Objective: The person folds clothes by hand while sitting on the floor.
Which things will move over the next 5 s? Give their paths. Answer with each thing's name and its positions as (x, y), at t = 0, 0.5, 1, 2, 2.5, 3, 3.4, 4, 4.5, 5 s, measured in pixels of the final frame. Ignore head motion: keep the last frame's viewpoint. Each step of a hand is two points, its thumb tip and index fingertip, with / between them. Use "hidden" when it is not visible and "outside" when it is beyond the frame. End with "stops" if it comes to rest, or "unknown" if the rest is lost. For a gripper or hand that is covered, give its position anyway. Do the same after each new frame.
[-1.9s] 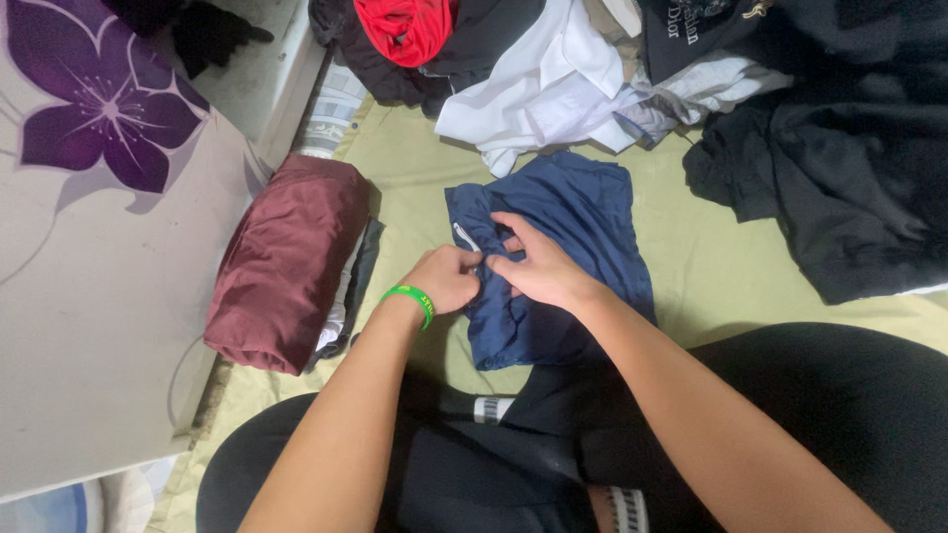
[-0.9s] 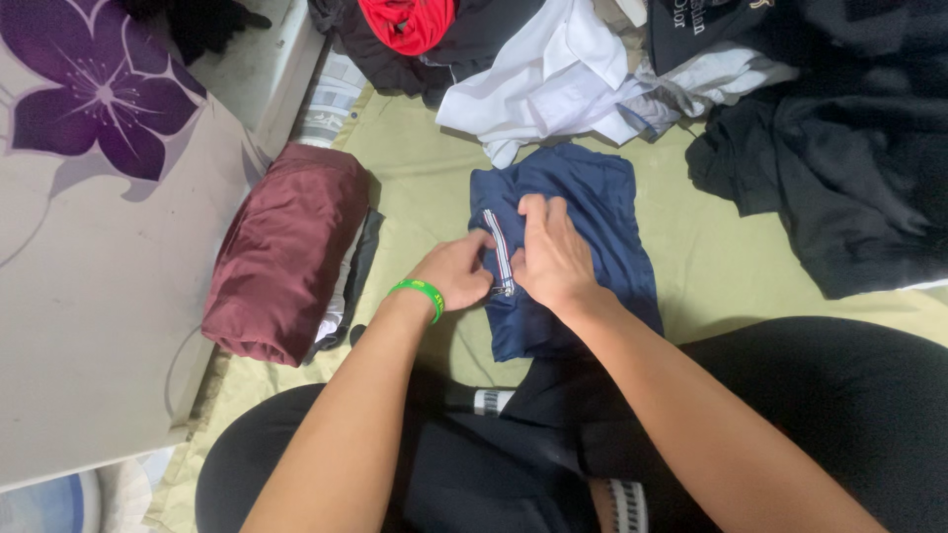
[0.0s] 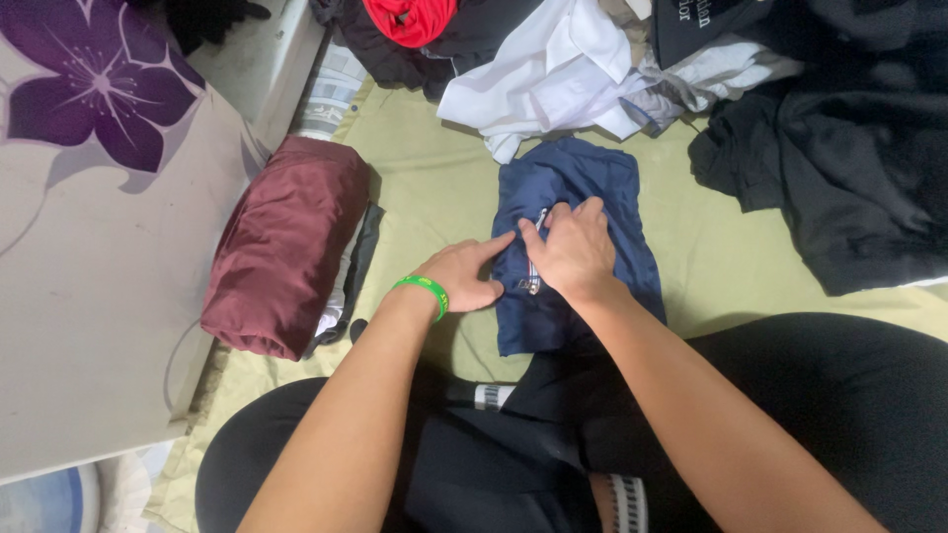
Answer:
navy blue zip-pocket shorts: (578, 246) (580, 245) (579, 242) (502, 238) (509, 238) (515, 244) (522, 257) stops
left hand: (494, 291)/(512, 232) (505, 299)/(510, 237) (473, 279)/(481, 259) (478, 312)/(471, 258) (487, 314)/(477, 254) (488, 339)/(477, 258) (483, 357)/(489, 277) (488, 344)/(491, 261) (485, 337)/(491, 261) (489, 335)/(489, 266)
right hand: (522, 225)/(553, 223) (518, 220)/(565, 198) (508, 310)/(527, 227) (605, 299)/(549, 237) (592, 313)/(567, 250) (591, 304)/(575, 254) (598, 314)/(592, 285) (589, 304)/(592, 279) (589, 304)/(577, 246) (592, 304)/(580, 258)

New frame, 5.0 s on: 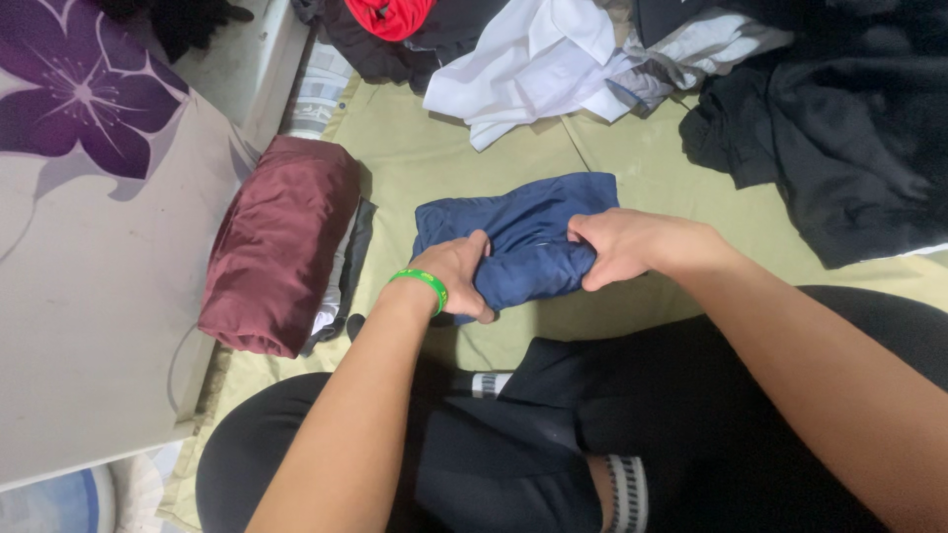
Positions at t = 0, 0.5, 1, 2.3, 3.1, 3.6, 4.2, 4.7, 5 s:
navy blue zip-pocket shorts: (518, 243) (522, 247) (527, 247) (520, 236) (519, 235) (517, 231) (514, 230) (534, 230) (533, 234)
left hand: (486, 321)/(484, 253) (488, 316)/(482, 255) (477, 294)/(471, 236) (498, 284)/(478, 218) (508, 302)/(483, 207) (488, 288)/(482, 203) (485, 276)/(479, 199) (490, 265)/(476, 216) (485, 273)/(465, 218)
right hand: (589, 286)/(576, 240) (588, 277)/(587, 252) (587, 260)/(585, 220) (592, 277)/(563, 202) (587, 295)/(567, 199) (585, 279)/(562, 191) (574, 257)/(556, 200) (587, 217)/(584, 174) (590, 233)/(589, 187)

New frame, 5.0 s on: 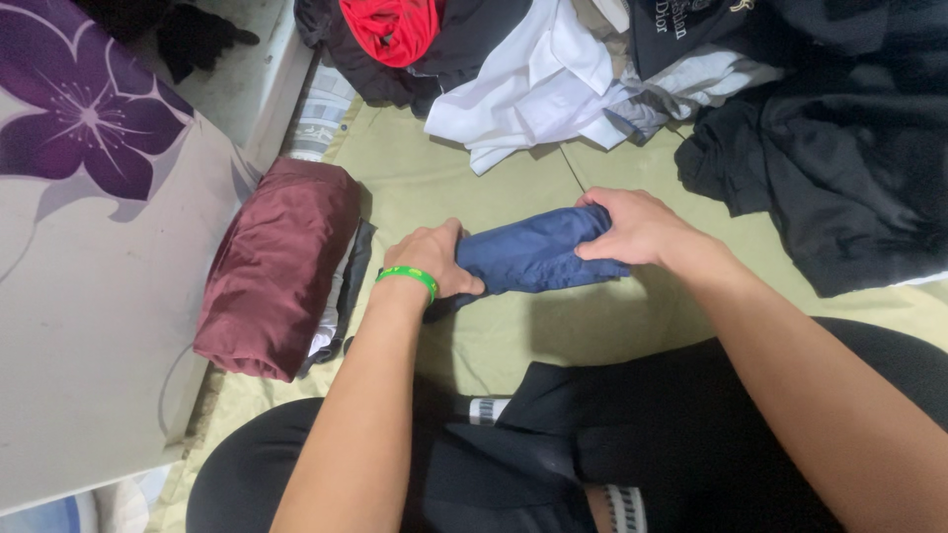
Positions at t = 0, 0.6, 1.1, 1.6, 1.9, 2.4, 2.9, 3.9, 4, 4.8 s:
navy blue zip-pocket shorts: (526, 255) (520, 259) (521, 264) (463, 223) (348, 200) (183, 179) (130, 183) (173, 186) (181, 188) (211, 227)
left hand: (478, 292)/(459, 238) (458, 305)/(450, 251) (461, 306)/(442, 260) (389, 285)/(356, 209) (263, 265)/(230, 197) (85, 264)/(28, 191) (81, 259)/outside (169, 269)/(116, 193) (200, 276)/(141, 224) (136, 233)/(156, 226)
right hand: (581, 254)/(580, 210) (583, 267)/(585, 199) (593, 267)/(605, 199) (546, 229)/(568, 144) (451, 196)/(476, 110) (287, 160)/(295, 96) (260, 114)/(255, 121) (211, 138)/(210, 147) (229, 148)/(224, 153) (264, 185)/(248, 180)

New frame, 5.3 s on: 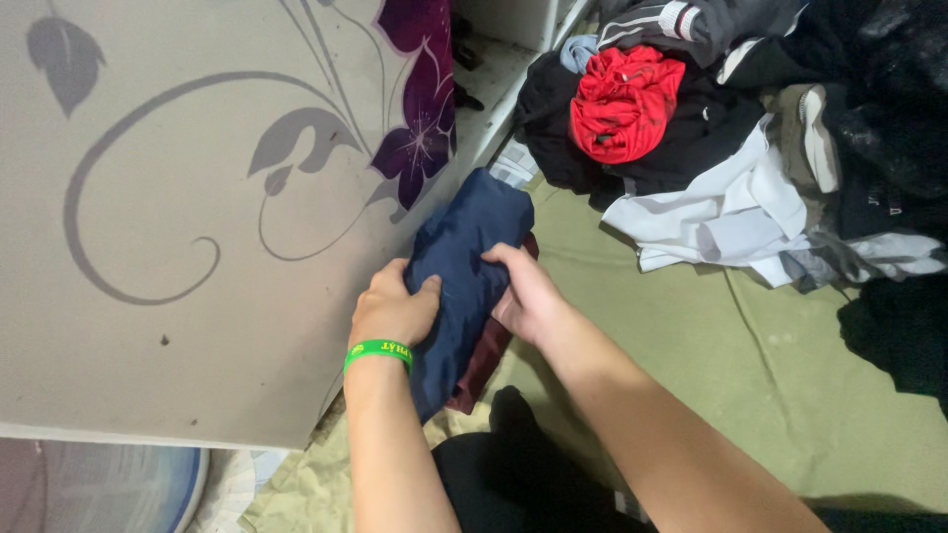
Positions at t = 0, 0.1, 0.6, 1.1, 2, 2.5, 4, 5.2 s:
navy blue zip-pocket shorts: (459, 281) (456, 276) (479, 278) (498, 294) (461, 278) (442, 267) (443, 305) (443, 305)
black pants with white lettered waistband: (910, 338) (910, 338) (910, 338) (910, 338) (910, 338) (910, 338) (910, 338) outside
left hand: (438, 276)/(403, 256) (426, 275)/(395, 255) (443, 259)/(447, 240) (476, 287)/(452, 262) (425, 276)/(397, 260) (487, 262)/(465, 246) (609, 321)/(602, 262) (691, 379)/(691, 357)
right hand: (486, 255)/(484, 237) (487, 243)/(484, 231) (510, 218)/(485, 225) (527, 258)/(506, 258) (475, 244)/(468, 244) (474, 253)/(500, 247) (808, 344)/(779, 327) (836, 360)/(881, 348)

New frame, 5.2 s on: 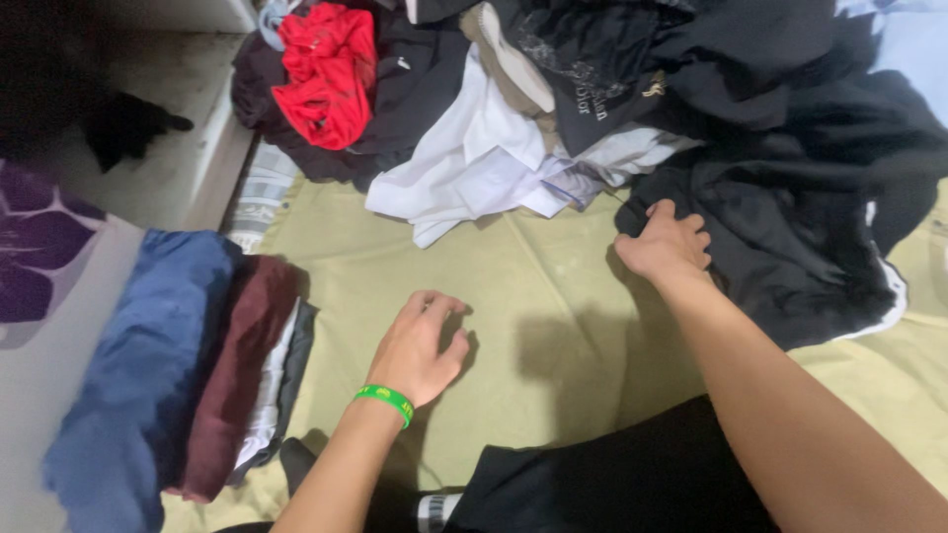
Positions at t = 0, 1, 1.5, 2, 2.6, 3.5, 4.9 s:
black pants with white lettered waistband: (778, 237) (781, 233) (727, 228) (647, 249) (608, 245) (577, 245) (577, 258)
left hand: (462, 334)/(461, 310) (484, 360)/(485, 333) (472, 345)/(471, 314) (520, 381)/(473, 275) (399, 289)/(401, 287) (412, 282)/(356, 239) (437, 313)/(480, 394)
right hand: (619, 243)/(655, 213) (659, 229)/(730, 221) (623, 241)/(647, 217) (503, 285)/(500, 273) (526, 252)/(528, 233) (503, 285)/(508, 266) (454, 337)/(444, 325)

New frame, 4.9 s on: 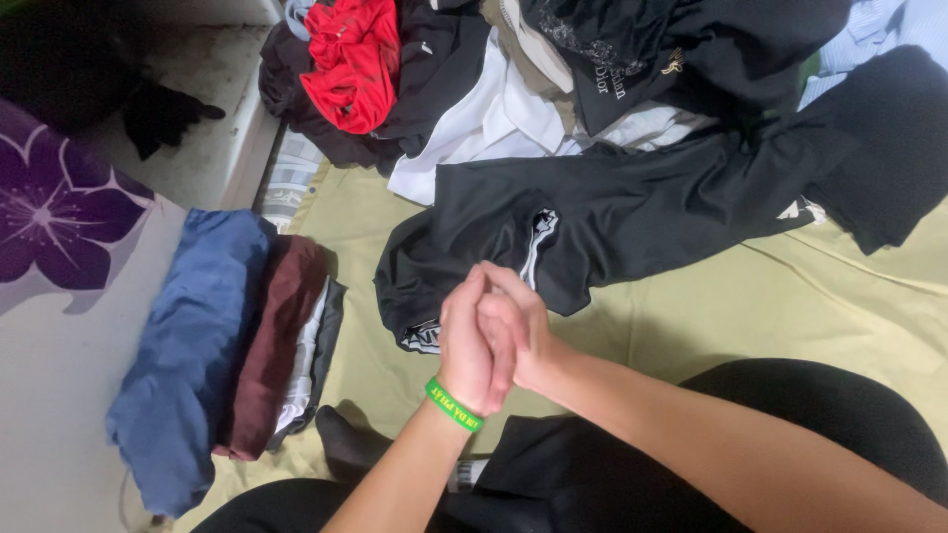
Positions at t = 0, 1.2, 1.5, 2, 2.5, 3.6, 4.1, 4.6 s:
left hand: (464, 270)/(506, 346) (474, 272)/(520, 321) (441, 251)/(499, 257) (465, 273)/(503, 301) (469, 292)/(520, 318) (458, 356)/(422, 285) (436, 361)/(432, 288) (436, 349)/(421, 290)
right hand: (479, 297)/(468, 289) (500, 233)/(476, 265) (479, 264)/(474, 356) (450, 285)/(487, 374) (463, 325)/(478, 397) (523, 253)/(538, 207) (544, 270)/(536, 219) (558, 278)/(563, 217)

